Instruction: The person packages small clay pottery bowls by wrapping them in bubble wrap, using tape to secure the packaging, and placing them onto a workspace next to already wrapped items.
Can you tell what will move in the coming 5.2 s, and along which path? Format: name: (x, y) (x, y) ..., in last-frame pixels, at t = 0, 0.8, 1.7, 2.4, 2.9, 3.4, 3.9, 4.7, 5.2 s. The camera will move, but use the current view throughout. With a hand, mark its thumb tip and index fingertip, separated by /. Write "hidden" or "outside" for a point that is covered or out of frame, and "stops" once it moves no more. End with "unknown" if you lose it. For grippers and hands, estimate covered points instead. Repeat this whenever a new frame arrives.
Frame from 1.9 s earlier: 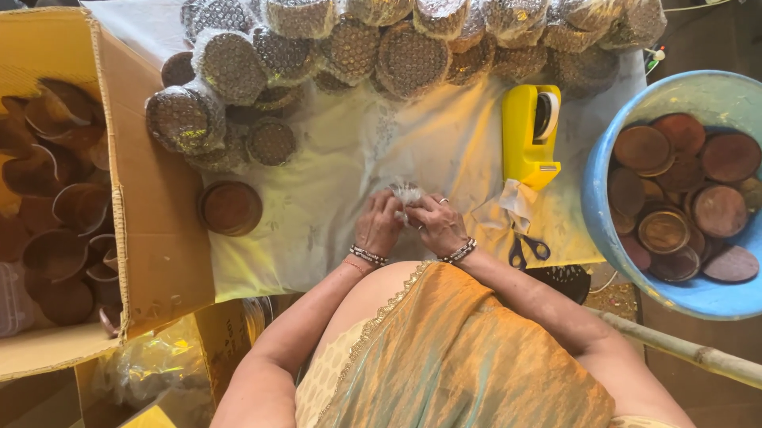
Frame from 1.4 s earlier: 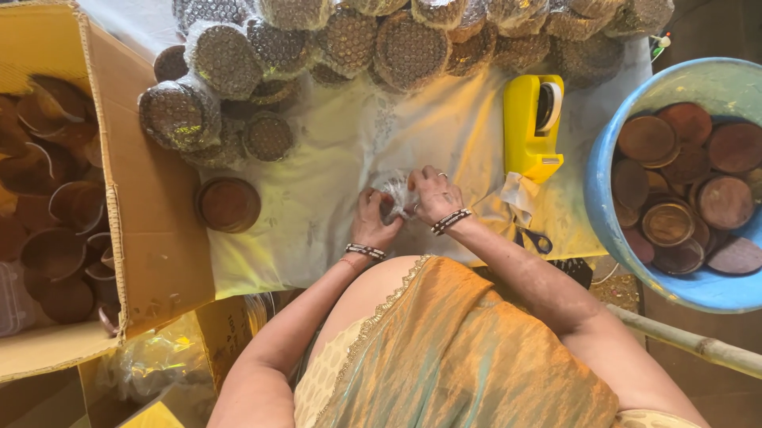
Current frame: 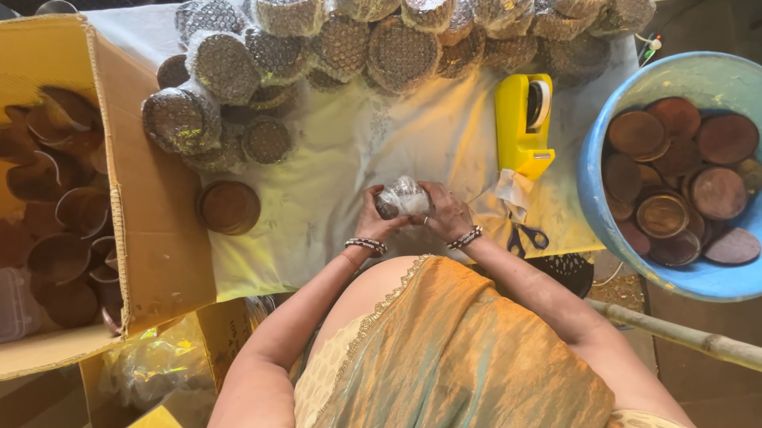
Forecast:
bubble-wrapped clay dish bundle: (404, 199) (359, 151) (394, 208) (390, 204) (393, 208) (398, 205) (393, 202) (393, 206) (399, 198)
left hand: (409, 219)/(380, 186) (339, 153)/(349, 142) (388, 205)/(392, 204) (381, 196)/(391, 202) (395, 210)/(394, 205) (406, 226)/(383, 181) (400, 217)/(399, 201) (394, 219)/(368, 185) (396, 213)/(387, 174)
right hand: (409, 220)/(419, 183) (439, 182)/(443, 169) (394, 203)/(397, 185) (389, 211)/(397, 206) (398, 227)/(396, 182) (402, 218)/(397, 190) (407, 208)/(402, 185) (402, 211)/(406, 192) (406, 204)/(408, 178)

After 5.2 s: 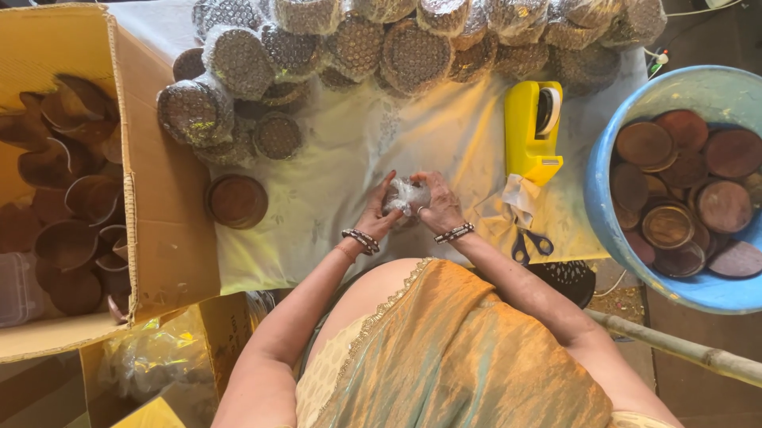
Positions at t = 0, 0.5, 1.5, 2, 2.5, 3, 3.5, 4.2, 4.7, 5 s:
bubble-wrapped clay dish bundle: (405, 197) (408, 196) (406, 193) (402, 186) (410, 172) (416, 167) (411, 162) (418, 163) stops
left hand: (402, 212)/(394, 173) (403, 205)/(407, 184) (406, 201)/(384, 177) (402, 190)/(379, 166) (414, 174)/(389, 152) (429, 179)/(406, 148) (424, 173)/(397, 145) stops
right hand: (412, 204)/(415, 178) (423, 186)/(437, 169) (414, 199)/(420, 183) (422, 194)/(429, 184) (419, 191)/(432, 187) (421, 197)/(419, 163) (420, 189)/(431, 154) (537, 139)/(535, 147) (544, 190)/(537, 198) (544, 190)/(537, 198)

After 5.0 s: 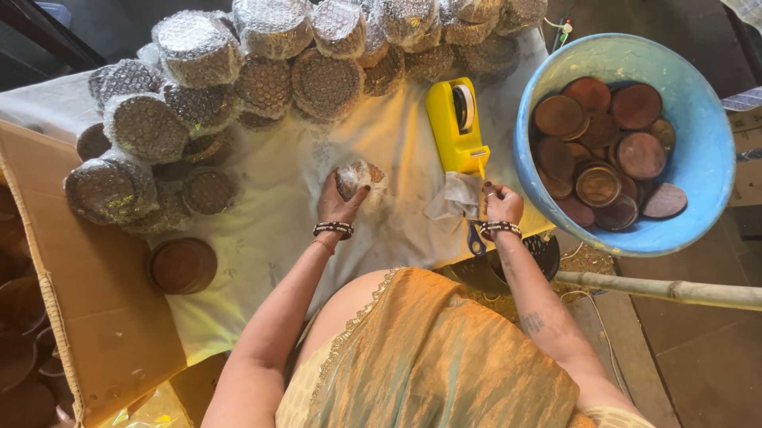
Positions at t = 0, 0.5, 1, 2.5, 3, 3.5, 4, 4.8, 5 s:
strip of clear tape: (482, 171) (486, 171) (467, 187) (371, 188) (374, 189) (372, 190) hidden hidden hidden
left hand: (367, 188)/(337, 167) (368, 189)/(337, 166) (372, 192)/(341, 167) (367, 195)/(354, 163) (365, 196)/(356, 163) (363, 195)/(354, 164) (358, 188)/(344, 163) (340, 183)/(327, 167) (346, 179)/(330, 167)
right hand: (486, 181)/(483, 189) (491, 175)/(492, 183) (471, 185)/(466, 189) (376, 191)/(379, 196) (379, 193)/(383, 199) (371, 194)/(388, 196) (372, 190)/(387, 189) (388, 211)/(367, 194) (390, 214)/(369, 195)

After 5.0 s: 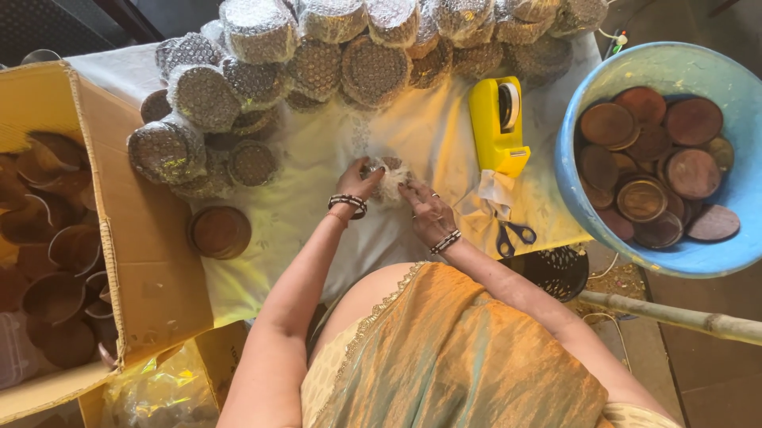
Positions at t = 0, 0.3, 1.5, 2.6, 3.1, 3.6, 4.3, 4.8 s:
bubble-wrapped clay dish bundle: (387, 178) (391, 183) (401, 200) (409, 207) stops
strip of clear tape: hidden hidden hidden hidden hidden (521, 166) (523, 171) (520, 181)
left hand: (380, 170)/(365, 157) (381, 178)/(360, 167) (393, 213)/(397, 191) (405, 218)/(405, 208) stops
right hand: (422, 208)/(403, 187) (429, 205)/(431, 207) (414, 215)/(405, 175) (469, 189)/(465, 173) (510, 142)/(512, 151) (524, 171)/(519, 177) (524, 170)/(522, 184) (524, 188)/(524, 195)

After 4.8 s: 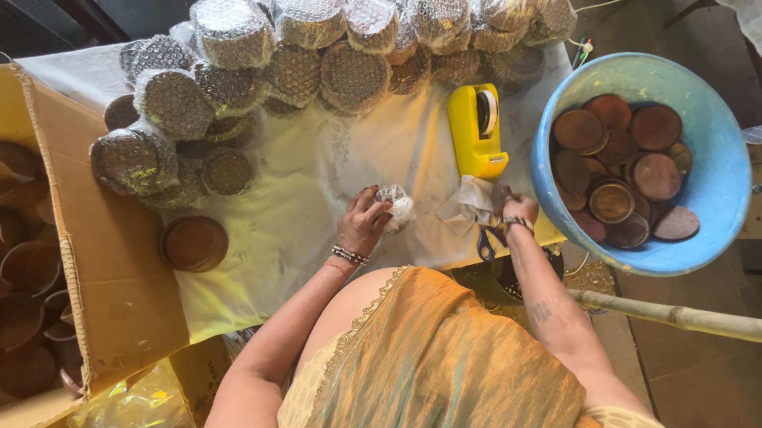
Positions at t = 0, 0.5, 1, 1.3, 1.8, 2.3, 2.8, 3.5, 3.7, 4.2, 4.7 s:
bubble-wrapped clay dish bundle: (393, 207) (393, 208) (392, 207) (392, 206) (396, 208) (395, 208) (390, 207) (383, 205) (382, 208) (380, 205) (361, 196)
strip of clear tape: (502, 182) (417, 194) (394, 201) (395, 201) (401, 210) (402, 212) hidden hidden hidden hidden hidden
left hand: (388, 216)/(388, 206) (390, 219)/(390, 209) (390, 220)/(384, 208) (389, 221)/(391, 200) (390, 221)/(389, 197) (390, 221)/(389, 198) (385, 219)/(383, 196) (387, 214)/(368, 187) (392, 237)/(370, 190) (387, 232)/(368, 186) (333, 192)/(358, 187)
right hand: (506, 189)/(506, 196) (423, 194)/(422, 190) (396, 202)/(402, 216) (396, 204)/(403, 218) (404, 212)/(407, 220) (403, 215)/(414, 211) (395, 212)/(411, 212) (393, 206)/(405, 207) (392, 206)/(405, 206) (407, 211)/(411, 207) (408, 202)/(406, 200)

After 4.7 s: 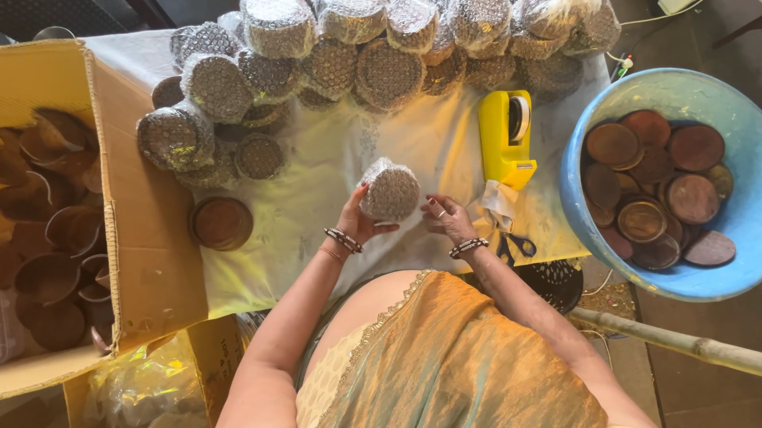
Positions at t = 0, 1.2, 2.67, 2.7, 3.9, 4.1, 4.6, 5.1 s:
bubble-wrapped clay dish bundle: (389, 191) (259, 144) (250, 148) stops
stack of brown clay dishes: (221, 222) (221, 222) (236, 221) (242, 220) (388, 217) (390, 215) (402, 201) (401, 197)
left hand: (362, 186)/(385, 183) (259, 151)/(247, 158) (262, 218)/(216, 205) (267, 218)/(222, 205) (394, 242)/(384, 192) (397, 243)/(386, 191) (407, 217)/(381, 179) (406, 234)/(377, 183)
right hand: (433, 202)/(430, 200) (426, 216)/(422, 219) (422, 213)/(418, 217) (422, 213)/(418, 217) (420, 214)/(416, 217) (443, 216)/(439, 215) (599, 167)/(603, 163) (562, 197)/(576, 161)

